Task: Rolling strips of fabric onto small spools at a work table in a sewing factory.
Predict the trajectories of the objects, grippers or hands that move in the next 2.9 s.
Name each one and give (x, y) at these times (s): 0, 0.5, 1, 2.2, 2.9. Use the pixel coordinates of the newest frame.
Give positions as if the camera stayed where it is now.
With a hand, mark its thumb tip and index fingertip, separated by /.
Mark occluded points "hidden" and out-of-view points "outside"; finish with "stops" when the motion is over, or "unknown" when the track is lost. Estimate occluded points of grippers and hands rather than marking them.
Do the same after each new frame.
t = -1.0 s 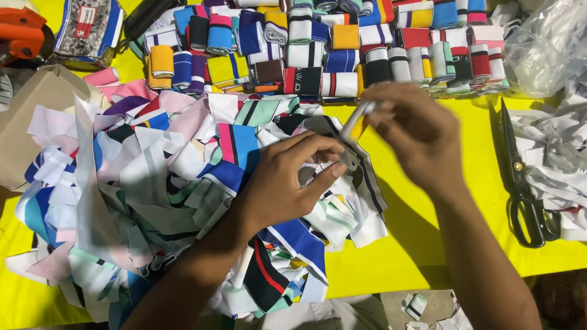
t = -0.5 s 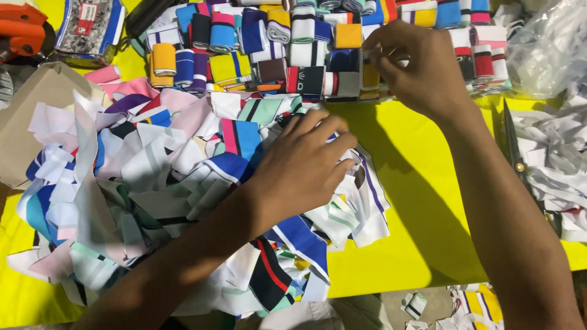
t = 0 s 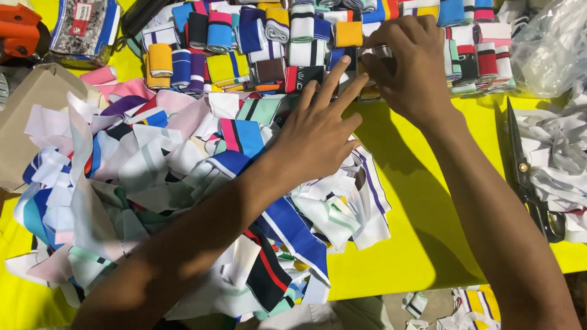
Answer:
white fabric strip: hidden hidden (325, 167) (297, 129) (340, 160)
left hand: (357, 143)/(355, 124) (351, 128)/(348, 117) (318, 153)/(322, 147) (275, 97)/(279, 91) (321, 142)/(336, 93)
right hand: (368, 53)/(371, 50) (377, 61)/(372, 54) (343, 159)/(335, 152) (344, 170)/(336, 169) (360, 178)/(347, 145)

